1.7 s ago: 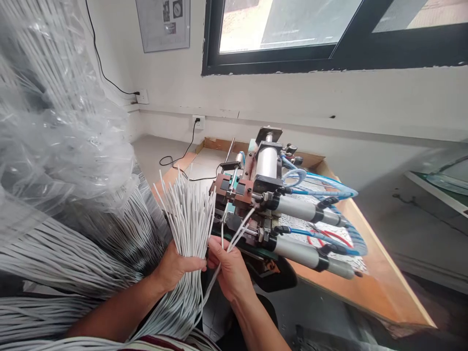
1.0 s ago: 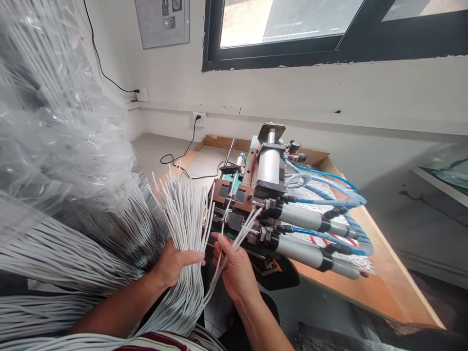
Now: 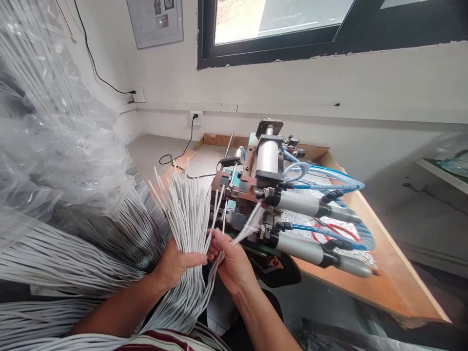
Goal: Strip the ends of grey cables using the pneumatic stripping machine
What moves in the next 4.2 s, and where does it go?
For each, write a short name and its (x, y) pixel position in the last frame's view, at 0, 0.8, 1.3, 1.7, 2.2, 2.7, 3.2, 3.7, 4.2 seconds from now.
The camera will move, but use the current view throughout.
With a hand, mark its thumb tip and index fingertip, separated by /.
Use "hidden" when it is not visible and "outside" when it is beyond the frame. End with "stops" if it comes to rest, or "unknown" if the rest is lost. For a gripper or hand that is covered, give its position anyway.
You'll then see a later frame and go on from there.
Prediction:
large bundle of grey cables: (189, 230) (188, 233) (185, 233) (187, 235) (187, 233) (185, 232) (188, 236) (182, 227) (179, 223)
small bunch of stripped grey cables: (237, 240) (234, 241) (240, 251) (236, 253) (234, 241) (238, 248) (232, 245) (232, 245) (244, 252)
left hand: (207, 258)/(206, 239) (205, 263)/(203, 246) (204, 260)/(202, 249) (204, 262)/(203, 247) (204, 260)/(202, 245) (203, 259)/(200, 249) (205, 263)/(204, 244) (201, 250)/(198, 239) (199, 244)/(198, 239)
right hand: (217, 229)/(211, 233) (217, 233)/(211, 237) (219, 240)/(218, 246) (214, 240)/(212, 242) (217, 231)/(212, 233) (219, 236)/(217, 238) (210, 239)/(208, 241) (210, 242)/(208, 240) (223, 242)/(222, 238)

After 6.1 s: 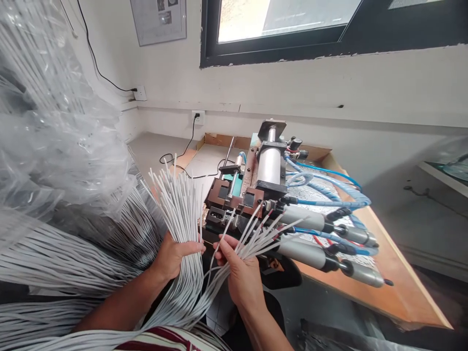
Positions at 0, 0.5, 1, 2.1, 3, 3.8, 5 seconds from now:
large bundle of grey cables: (182, 222) (184, 218) (188, 226) (186, 228) (187, 230) (187, 233) (182, 228)
small bunch of stripped grey cables: (244, 251) (245, 242) (245, 251) (238, 240) (238, 242) (237, 247) (244, 256)
left hand: (205, 246)/(201, 239) (206, 240)/(200, 226) (208, 252)/(204, 234) (208, 251)/(204, 239) (207, 255)/(203, 249) (206, 260)/(201, 242) (203, 251)/(200, 249)
right hand: (222, 240)/(219, 238) (225, 227)/(225, 229) (224, 236)/(219, 238) (221, 228)/(216, 232) (221, 231)/(215, 232) (217, 240)/(212, 240) (223, 240)/(222, 239)

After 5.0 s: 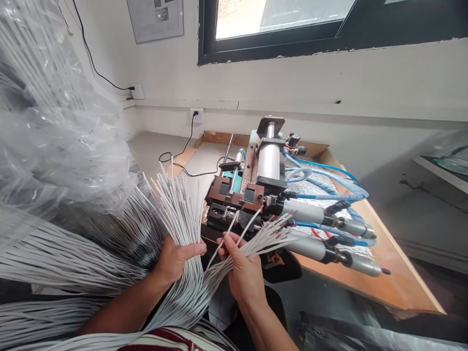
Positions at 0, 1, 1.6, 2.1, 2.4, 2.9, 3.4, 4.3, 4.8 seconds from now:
large bundle of grey cables: (184, 224) (180, 216) (195, 244) (182, 233) (182, 230) (179, 228) (185, 222) (185, 214) (190, 216)
small bunch of stripped grey cables: (246, 250) (247, 238) (244, 244) (248, 254) (245, 250) (247, 248) (219, 314) hidden hidden
small bunch of stripped grey cables: hidden hidden hidden hidden hidden hidden hidden (226, 245) (238, 243)
left hand: (205, 246)/(203, 244) (204, 236)/(199, 228) (214, 271)/(211, 259) (201, 255)/(199, 253) (201, 255)/(199, 252) (198, 250)/(195, 247) (206, 245)/(203, 239) (207, 234)/(202, 230) (213, 238)/(209, 229)
right hand: (225, 235)/(223, 235) (226, 223)/(226, 227) (223, 234)/(221, 233) (228, 243)/(225, 240) (226, 240)/(223, 239) (225, 241)/(222, 242) (234, 264)/(232, 265) (224, 236)/(215, 241) (221, 231)/(216, 236)

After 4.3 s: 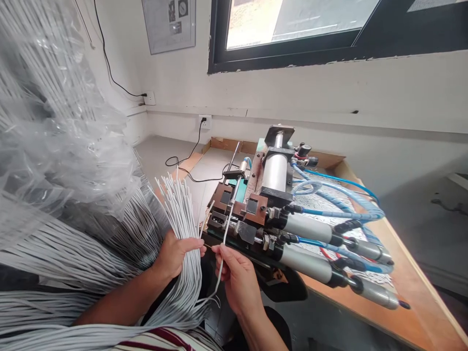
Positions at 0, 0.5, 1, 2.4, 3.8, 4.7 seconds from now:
small bunch of stripped grey cables: (222, 255) (235, 255) (239, 255) (232, 261) (242, 258) (235, 265)
left hand: (204, 242)/(200, 237) (209, 247)/(207, 237) (210, 244)/(206, 232) (207, 246)/(203, 234) (209, 254)/(206, 248) (211, 246)/(206, 236)
right hand: (221, 246)/(213, 250) (219, 240)/(214, 245) (226, 236)/(227, 242) (208, 254)/(206, 256) (221, 246)/(218, 248) (212, 255)/(208, 257)

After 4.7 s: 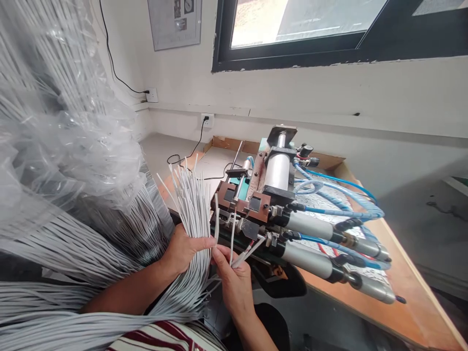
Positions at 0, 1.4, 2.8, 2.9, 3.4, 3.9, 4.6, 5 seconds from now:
small bunch of stripped grey cables: (238, 259) (236, 257) (243, 255) (243, 254) (244, 254) (235, 245) (235, 250) (245, 258)
left hand: (216, 241)/(211, 232) (215, 241)/(211, 232) (215, 238)/(212, 231) (215, 239)/(211, 232) (216, 251)/(214, 241) (215, 248)/(212, 241) (212, 242)/(209, 233) (214, 239)/(210, 234)
right hand: (216, 250)/(212, 252) (216, 250)/(213, 248) (223, 244)/(219, 252) (222, 242)/(219, 251) (226, 241)/(223, 244) (219, 237)/(215, 239) (215, 245)/(210, 242) (226, 244)/(223, 247)

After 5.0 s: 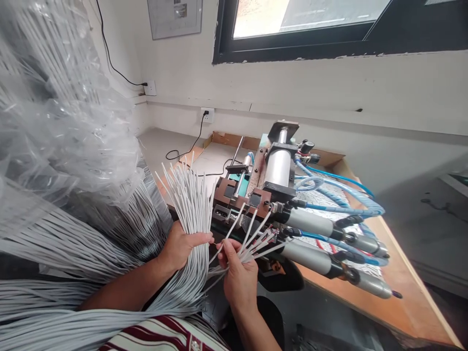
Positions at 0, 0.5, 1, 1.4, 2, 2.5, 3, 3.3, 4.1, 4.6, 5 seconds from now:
small bunch of stripped grey cables: (244, 254) (239, 241) (243, 257) (235, 247) (238, 242) (241, 244) (245, 239) (238, 240) (243, 247) (241, 238) (243, 256)
left hand: (214, 236)/(210, 231) (213, 242)/(213, 230) (210, 246)/(206, 233) (214, 248)/(211, 233) (213, 246)/(211, 232) (214, 240)/(212, 229) (215, 234)/(212, 220) (218, 240)/(215, 229) (218, 244)/(216, 240) (217, 241)/(216, 232) (214, 245)/(211, 239)
right hand: (225, 241)/(222, 244) (222, 233)/(218, 235) (221, 244)/(217, 247) (216, 241)/(214, 239) (221, 235)/(217, 235) (225, 230)/(226, 230) (227, 223)/(229, 227) (221, 229)/(218, 231) (224, 233)/(220, 235) (223, 226)/(218, 229) (223, 243)/(220, 247)

